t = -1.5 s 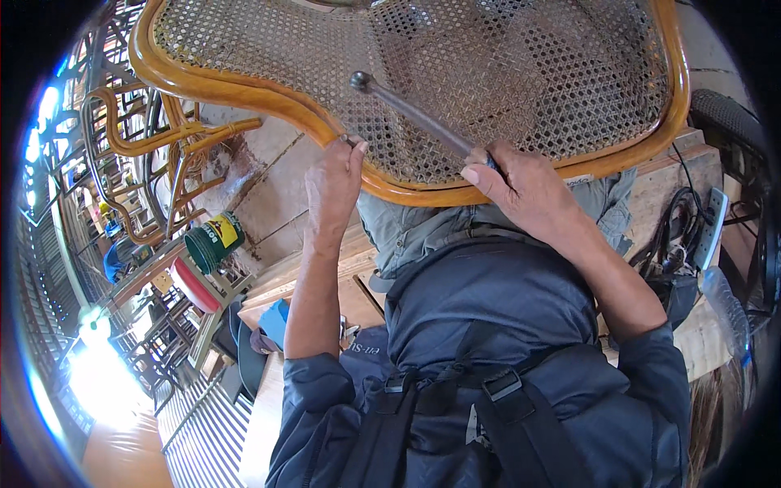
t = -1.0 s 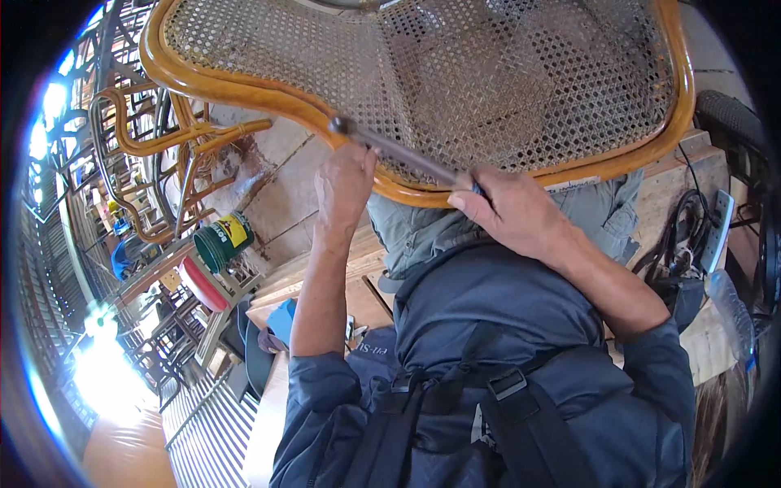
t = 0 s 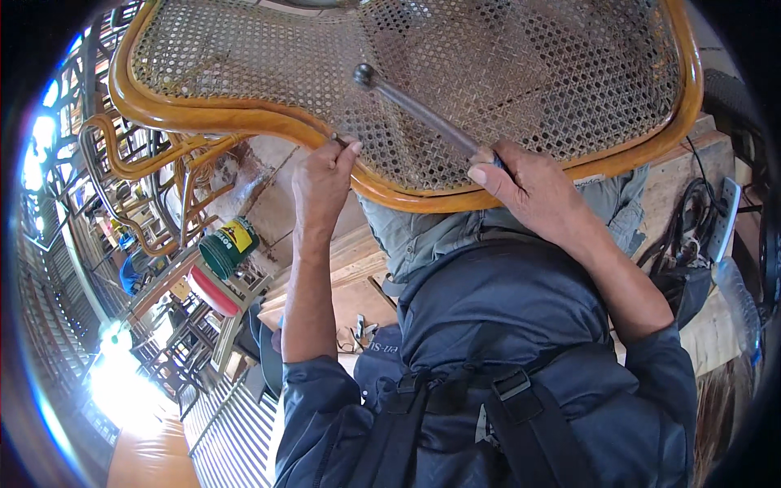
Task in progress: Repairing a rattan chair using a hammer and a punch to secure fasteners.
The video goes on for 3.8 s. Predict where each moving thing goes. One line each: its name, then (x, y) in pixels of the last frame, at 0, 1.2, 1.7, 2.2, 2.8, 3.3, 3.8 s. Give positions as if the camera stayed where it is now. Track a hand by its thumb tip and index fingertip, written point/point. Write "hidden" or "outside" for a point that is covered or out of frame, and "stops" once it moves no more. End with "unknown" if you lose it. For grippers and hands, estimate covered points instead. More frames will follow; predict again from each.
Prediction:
metal hammer with dark grip: (442, 126) (427, 121) (414, 122) (415, 124) (420, 157) (501, 89) (711, 161)
small metal punch: (340, 142) (335, 130) (347, 132) (343, 133) (348, 135) (320, 127) (117, 80)
rattan chair with woven cane seat: (403, 83) (403, 83) (403, 83) (403, 83) (403, 83) (403, 83) (407, 42)
left hand: (357, 145)/(350, 149) (345, 137)/(335, 139) (359, 139)/(345, 148) (356, 140)/(341, 150) (360, 137)/(343, 149) (333, 130)/(326, 143) (127, 70)/(129, 72)
right hand: (475, 171)/(494, 168) (460, 162)/(483, 158) (454, 169)/(476, 164) (454, 171)/(475, 166) (447, 189)/(467, 180) (524, 161)/(526, 150) (701, 146)/(702, 139)

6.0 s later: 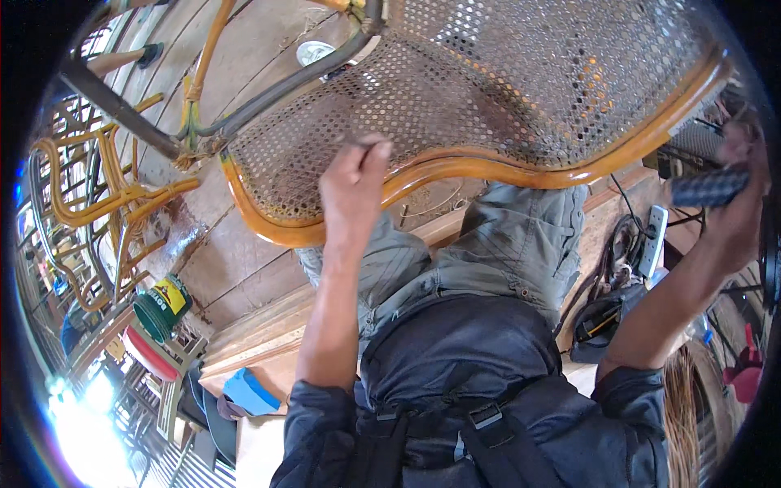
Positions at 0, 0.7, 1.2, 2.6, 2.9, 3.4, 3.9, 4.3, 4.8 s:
metal hammer with dark grip: (727, 177) (595, 190) (571, 201) (575, 195) (561, 198) (549, 197) (556, 194) (551, 186) (543, 186)
small metal punch: (364, 144) (477, 130) (479, 128) (469, 124) (478, 131) (477, 131) (468, 129) (473, 131) (458, 121)
rattan chair with woven cane seat: (427, 85) (449, 83) stops
left hand: (383, 149)/(383, 145) (490, 140)/(482, 138) (491, 137)/(482, 136) (486, 132)/(477, 134) (488, 140)/(476, 138) (486, 137)/(479, 136) (480, 139)/(469, 142) (482, 142)/(468, 142) (475, 129)/(468, 127)

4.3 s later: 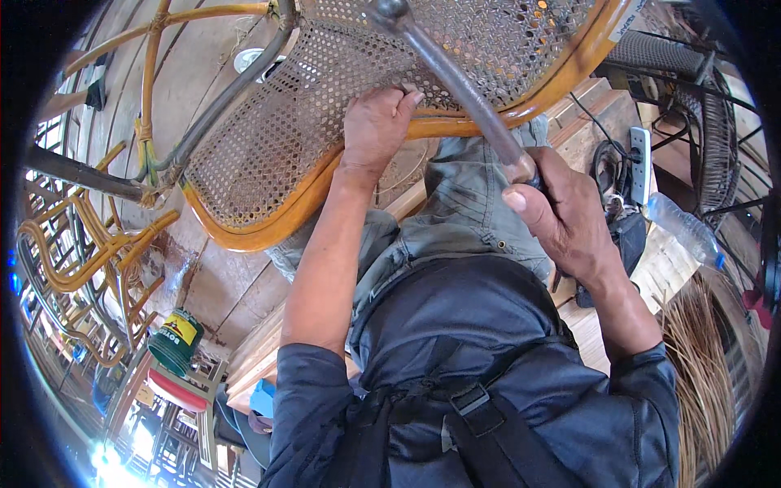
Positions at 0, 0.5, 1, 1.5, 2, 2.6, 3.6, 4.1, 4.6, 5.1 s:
metal hammer with dark grip: (486, 120) (484, 124) (481, 121) (493, 115) (472, 128) (480, 132) (473, 120) (467, 117) (477, 125) (464, 127)
small metal punch: (408, 90) (386, 85) (403, 92) (379, 91) (397, 95) (394, 97) (376, 95) (389, 96) (381, 94) (363, 96)
left hand: (419, 99)/(407, 103) (405, 87)/(400, 88) (417, 100)/(407, 106) (397, 94)/(390, 101) (410, 102)/(396, 109) (408, 101)/(398, 102) (394, 99)/(388, 99) (400, 103)/(394, 104) (392, 98)/(388, 100) (381, 101)/(376, 103)
right hand: (502, 192)/(520, 183) (499, 171)/(524, 169) (499, 184)/(526, 176) (508, 167)/(530, 165) (494, 187)/(521, 179) (492, 178)/(517, 182) (489, 166)/(515, 172) (493, 178)/(515, 170) (493, 163)/(516, 165) (482, 165)/(509, 169)

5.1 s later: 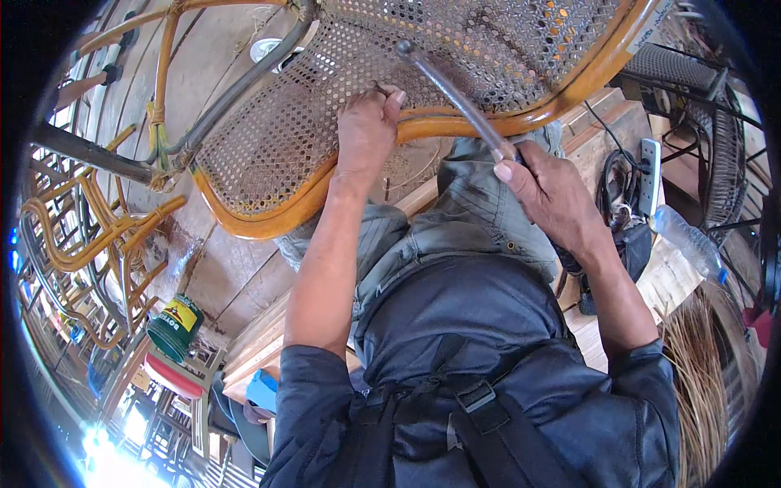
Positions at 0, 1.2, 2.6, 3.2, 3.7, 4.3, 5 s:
metal hammer with dark grip: (482, 127) (474, 128) (460, 106) (465, 104) (458, 100) (440, 126) (478, 101)
small metal punch: (382, 90) (375, 93) (390, 96) (368, 96) (371, 98) (374, 103) (345, 100)
left hand: (400, 96)/(394, 98) (389, 92)/(386, 94) (403, 103)/(392, 106) (385, 103)/(379, 105) (384, 102)/(378, 105) (388, 112)/(381, 113) (362, 100)/(358, 110)
right hand: (498, 165)/(523, 171) (493, 165)/(514, 168) (486, 154)/(504, 150) (490, 147)/(517, 159) (483, 147)/(513, 158) (467, 169)/(498, 163) (495, 143)/(520, 161)

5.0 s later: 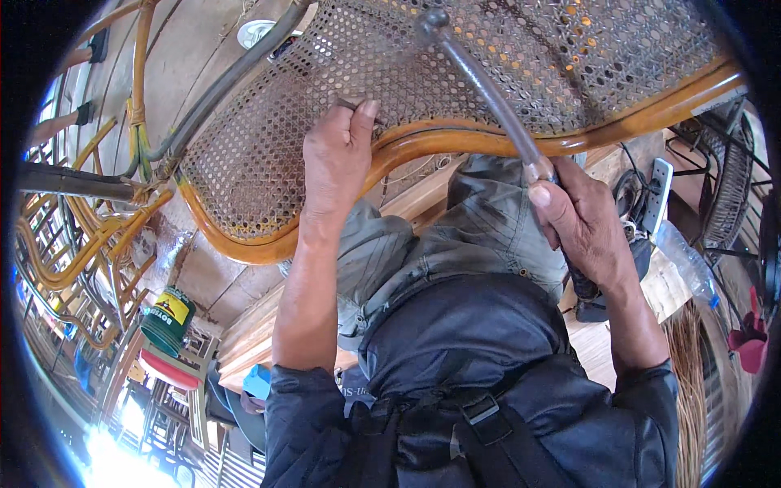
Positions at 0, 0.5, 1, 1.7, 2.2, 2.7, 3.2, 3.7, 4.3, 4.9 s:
metal hammer with dark grip: (512, 128) (478, 126) (485, 128) (480, 134) (460, 139) (467, 171) (485, 139) (483, 164) (457, 163) (506, 147)
small metal punch: (349, 105) (362, 110) (376, 109) (347, 116) (356, 117) (374, 120) (350, 111) (343, 120) (359, 120) (320, 131)
left hand: (370, 106)/(364, 115) (383, 114)/(375, 115) (394, 117)/(380, 120) (368, 120)/(362, 123) (374, 124)/(365, 126) (386, 132)/(369, 135) (369, 120)/(356, 129) (361, 126)/(351, 130) (375, 132)/(358, 136) (339, 134)/(338, 135)
right hand: (531, 189)/(548, 197) (511, 203)/(535, 196) (506, 218)/(538, 204) (506, 204)/(536, 201) (492, 247)/(526, 207) (490, 241)/(519, 220) (513, 214)/(536, 209) (505, 230)/(527, 223) (481, 242)/(511, 220) (524, 206)/(536, 212)

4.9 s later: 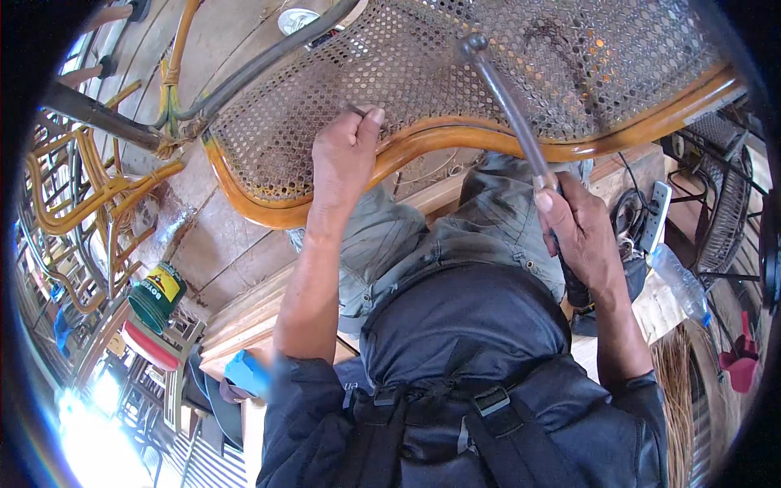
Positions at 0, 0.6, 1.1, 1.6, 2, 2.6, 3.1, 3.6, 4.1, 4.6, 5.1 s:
metal hammer with dark grip: (527, 143) (461, 156) (499, 138) (456, 148) (458, 155) (482, 142) (464, 166) (493, 149) (539, 184) (540, 180) (500, 168)
small metal punch: (359, 111) (386, 119) (347, 124) (373, 121) (367, 116) (341, 111) (356, 123) (311, 128) (287, 202) (335, 148) (337, 146)
rattan chair with woven cane seat: (415, 43) (415, 43) (415, 43) (415, 43) (415, 43) (415, 43) (415, 43) (415, 43) (406, 46) (397, 59) (397, 59)
left hand: (377, 115)/(373, 118) (398, 129)/(385, 127) (369, 128)/(362, 134) (385, 128)/(374, 134) (384, 125)/(372, 134) (370, 120)/(362, 131) (371, 130)/(359, 143) (345, 134)/(342, 134) (304, 188)/(305, 190) (351, 153)/(351, 154) (354, 151)/(351, 153)
right hand: (540, 191)/(548, 205) (492, 219)/(517, 206) (513, 205)/(530, 205) (481, 236)/(504, 210) (480, 245)/(497, 212) (496, 207)/(520, 208) (489, 236)/(516, 227) (503, 216)/(518, 215) (538, 215)/(544, 218) (537, 206)/(544, 216) (505, 216)/(522, 207)

